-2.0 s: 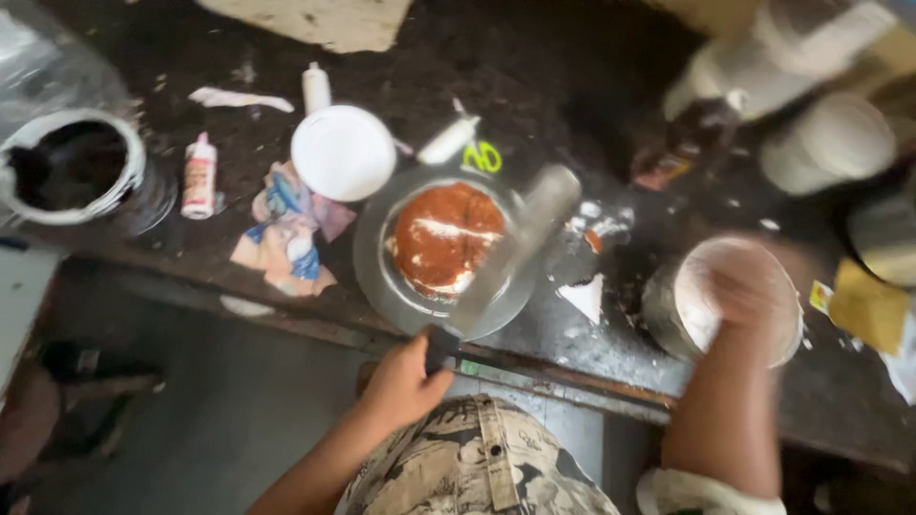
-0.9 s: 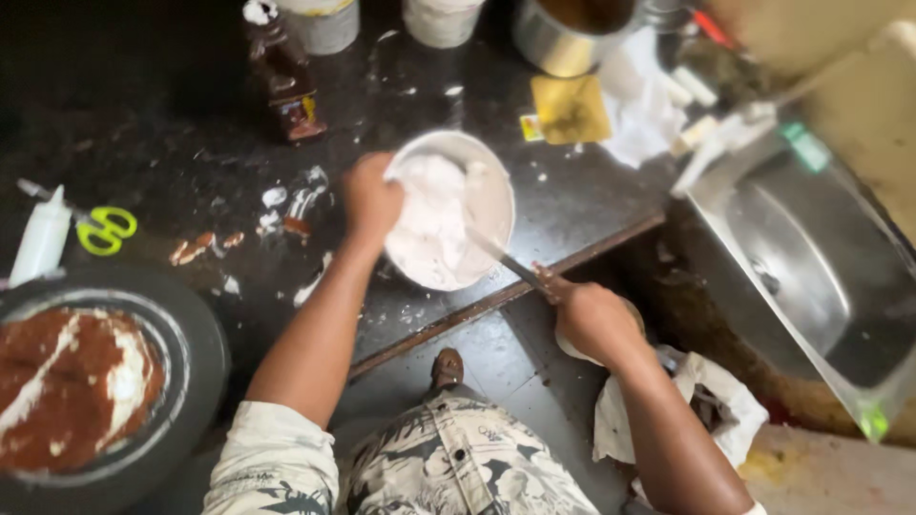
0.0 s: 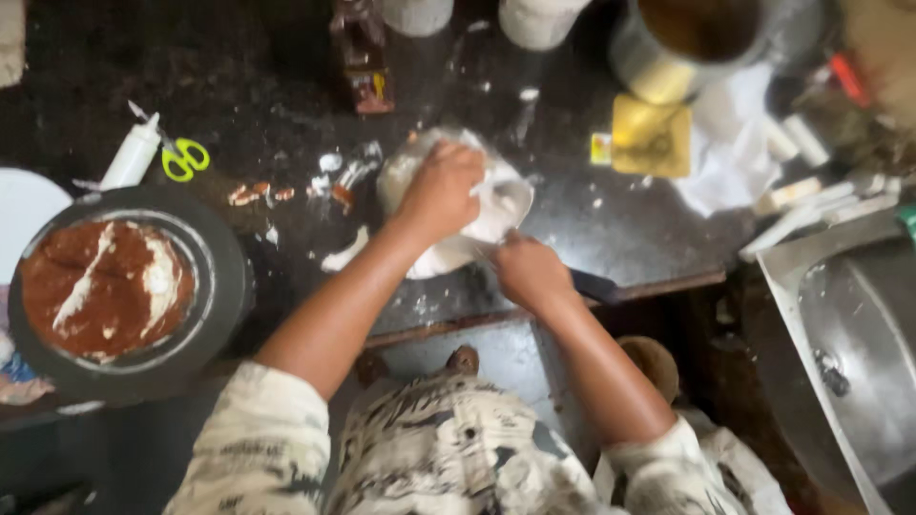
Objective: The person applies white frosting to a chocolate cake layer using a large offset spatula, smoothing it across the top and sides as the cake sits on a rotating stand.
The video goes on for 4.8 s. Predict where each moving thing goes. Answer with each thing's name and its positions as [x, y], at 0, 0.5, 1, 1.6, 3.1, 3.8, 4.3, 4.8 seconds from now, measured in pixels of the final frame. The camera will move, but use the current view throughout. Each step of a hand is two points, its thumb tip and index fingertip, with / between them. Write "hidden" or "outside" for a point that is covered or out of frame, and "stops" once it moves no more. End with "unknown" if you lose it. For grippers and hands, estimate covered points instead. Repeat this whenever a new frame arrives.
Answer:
large metal spatula with black handle: [512, 260] [478, 279] [501, 255] [496, 257] [493, 289] [278, 263] [266, 297] [272, 276]
tub of white frosting: [455, 200] [457, 199] [446, 204] [440, 197] [405, 179] [383, 194] stops
round chocolate cake: [105, 288] [105, 288] [105, 288] [105, 288] [105, 288] [105, 288] [216, 274] [199, 274]
round grey rotating cake stand: [129, 296] [129, 296] [129, 296] [129, 296] [129, 296] [225, 296] [273, 270] [264, 268]
left hand: [471, 194]/[483, 180] [462, 184]/[463, 184] [453, 179]/[457, 172] [461, 195]/[466, 184] [360, 187]/[356, 191] [133, 394]/[46, 390] [167, 378]/[159, 363] [140, 372]/[137, 361]
right hand: [505, 261]/[497, 256] [485, 284]/[478, 287] [514, 259]/[504, 244] [506, 259]/[498, 251] [508, 293]/[483, 271] [287, 287]/[278, 279] [275, 303]/[262, 290] [279, 287]/[275, 279]

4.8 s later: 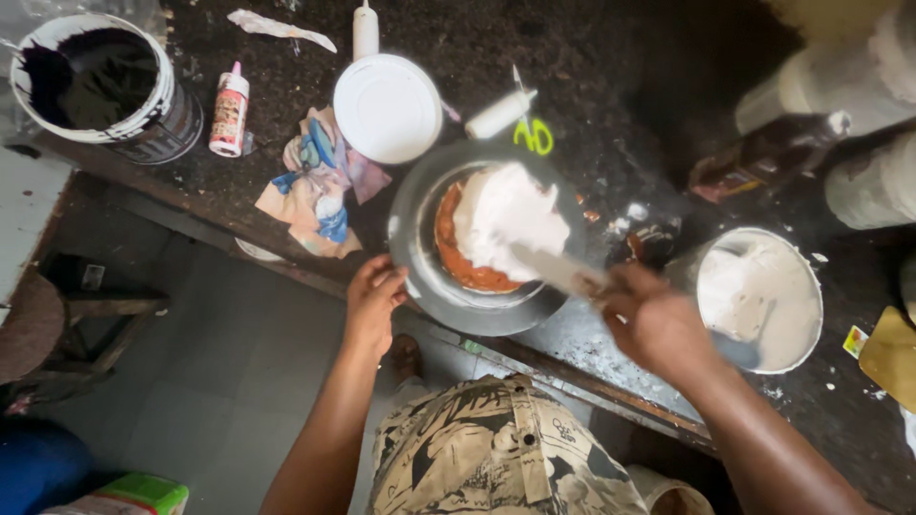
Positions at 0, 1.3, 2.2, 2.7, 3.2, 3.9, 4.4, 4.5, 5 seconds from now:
large metal spatula with black handle: [608, 290] [586, 287] [600, 291] [607, 264] [599, 278] [579, 280] [569, 290] [594, 257] [568, 285]
round chocolate cake: [497, 229] [500, 213] [513, 223] [510, 218] [505, 207] [499, 212] [504, 207] stops
left hand: [402, 272]/[396, 258] [417, 284]/[415, 280] [409, 281]/[401, 271] [419, 181]/[400, 168] [420, 239]/[413, 234] [396, 261]/[397, 250] [412, 267]/[410, 266] [412, 269]/[409, 266] [410, 261]/[411, 256]
right hand: [610, 303]/[607, 294] [609, 306]/[604, 292] [607, 320]/[606, 308] [607, 304]/[604, 289] [614, 307]/[613, 296] [589, 304]/[584, 299] [581, 306]/[577, 294] [589, 291]/[586, 282] [586, 305]/[582, 295]

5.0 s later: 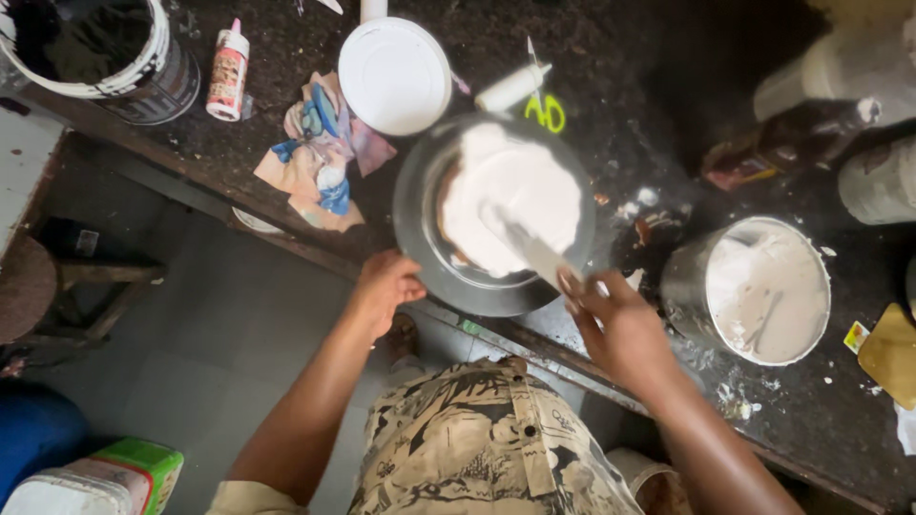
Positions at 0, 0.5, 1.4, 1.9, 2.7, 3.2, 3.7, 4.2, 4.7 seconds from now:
large metal spatula with black handle: [570, 282] [609, 257] [571, 254] [581, 276] [565, 269] [601, 257] [558, 272] [642, 294] [744, 408]
tub of white frosting: [751, 290] [751, 290] [751, 290] [751, 290] [751, 290] [751, 290] [751, 290] [751, 290] [785, 288]
left hand: [408, 251]/[409, 245] [433, 143]/[424, 145] [403, 242]/[408, 236] [410, 259]/[407, 248] [405, 238]/[402, 233] [415, 183]/[404, 179] [385, 234]/[400, 230] [426, 294]/[428, 299] [663, 261]/[649, 257]
right hand: [588, 303]/[583, 292] [614, 287]/[612, 272] [580, 282]/[571, 267] [584, 294]/[581, 287] [569, 294]/[565, 279] [602, 283]/[604, 266] [565, 296]/[560, 279] [647, 328]/[627, 314] [736, 423]/[744, 405]

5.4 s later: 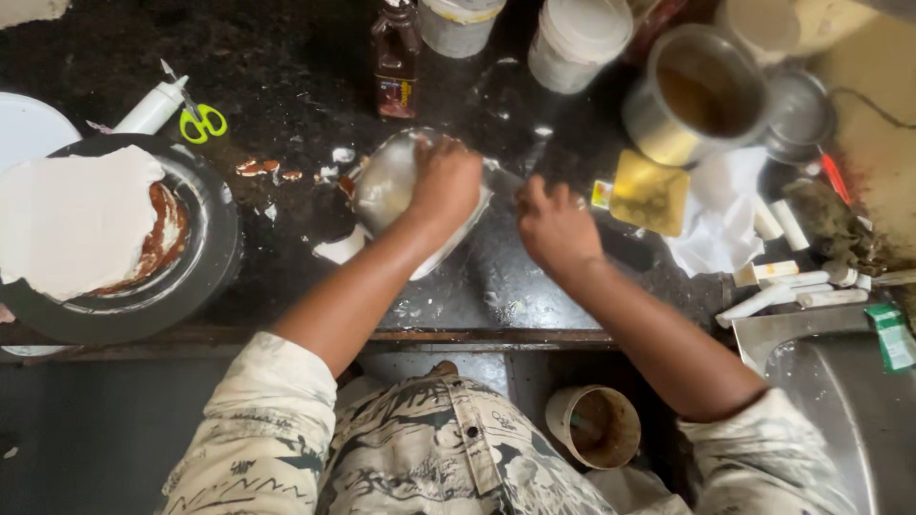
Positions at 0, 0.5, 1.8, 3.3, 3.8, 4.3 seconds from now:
large metal spatula with black handle: [518, 186] [465, 284] [508, 217] [486, 249] [483, 264] [506, 237]
tub of white frosting: [422, 200] [451, 168] [450, 178] [442, 182] [443, 183] [435, 180]
left hand: [465, 174]/[468, 168] [443, 157]/[447, 152] [468, 164]/[465, 151] [470, 177]/[468, 167] [466, 166]/[460, 161] [466, 171]/[465, 159]
right hand: [529, 221]/[533, 211] [469, 279]/[461, 286] [506, 220]/[492, 202] [486, 253]/[488, 249] [484, 275]/[475, 271] [513, 259]/[508, 255]

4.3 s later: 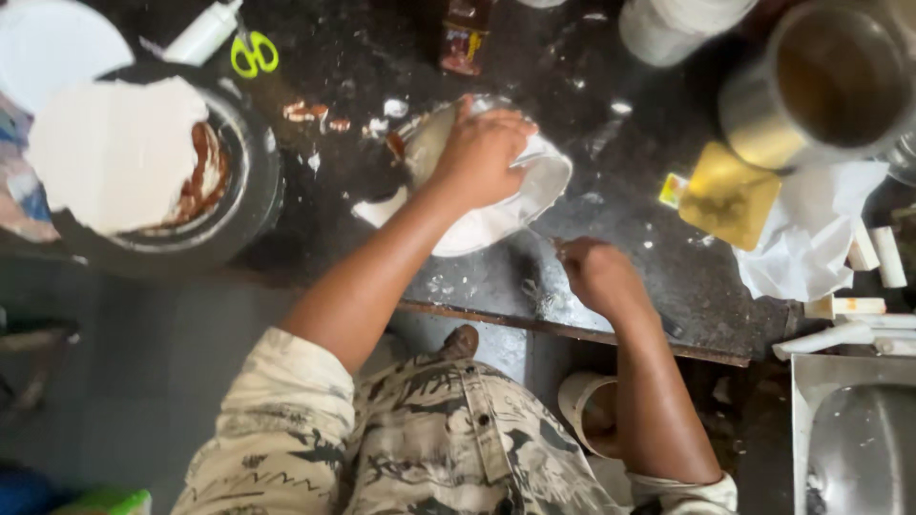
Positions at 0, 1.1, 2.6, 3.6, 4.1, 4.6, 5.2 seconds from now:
large metal spatula with black handle: [551, 240] [346, 248] [80, 164] [108, 189] [122, 192] [189, 7] [651, 222]
tub of white frosting: [487, 175] [497, 210] [497, 210] [497, 210] [497, 210] [497, 210] [513, 174]
round chocolate cake: [126, 156] [204, 208] [192, 210] [205, 193] [225, 186] [256, 199] [174, 170]
round grey rotating cake stand: [166, 172] [221, 224] [224, 213] [240, 206] [257, 200] [281, 210] [196, 185]
left hand: [522, 167]/[522, 153] [283, 301]/[292, 288] [264, 289]/[276, 270] [253, 293]/[263, 271] [257, 287]/[268, 268] [248, 300]/[243, 274] [466, 176]/[462, 163]
right hand: [554, 266]/[550, 260] [378, 275]/[350, 256] [110, 222]/[87, 230] [120, 253]/[126, 248] [128, 235]/[106, 241] [204, 101]/[210, 77] [629, 216]/[640, 215]

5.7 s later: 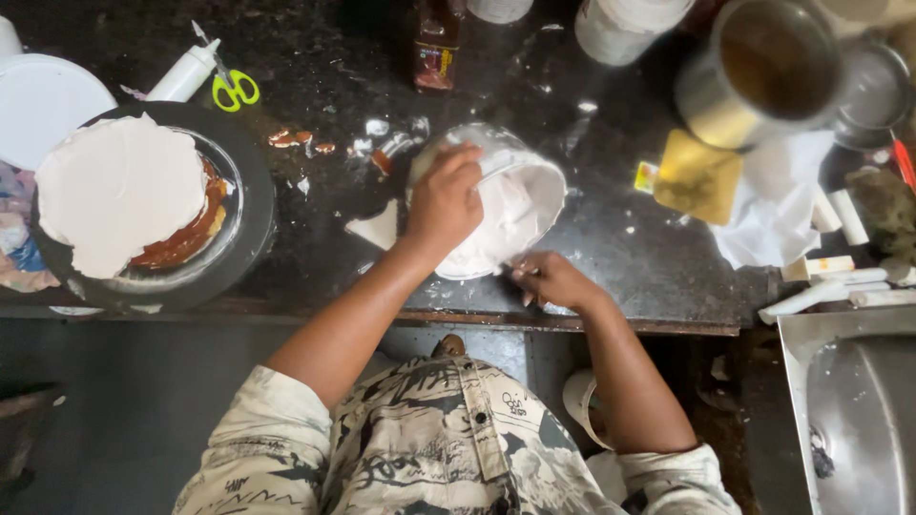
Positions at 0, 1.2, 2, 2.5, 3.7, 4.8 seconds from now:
large metal spatula with black handle: [515, 272] [266, 206] [13, 177] [22, 181] [19, 158] [78, 70]
tub of white frosting: [490, 200] [437, 212] stops
round chocolate cake: [129, 195] [177, 215] [181, 217] [166, 222] [153, 222] [171, 224]
round grey rotating cake stand: [155, 207] [203, 227] [213, 222] [201, 229] [187, 228] [200, 232]
left hand: [468, 187]/[475, 181] [204, 319]/[204, 291] [211, 303]/[226, 276] [197, 305]/[213, 279] [196, 308]/[214, 289] [192, 318]/[212, 295]
right hand: [520, 277]/[514, 274] [260, 230]/[259, 224] [43, 254]/[50, 239] [56, 268]/[54, 253] [49, 235]/[38, 240] [92, 148]/[113, 130]

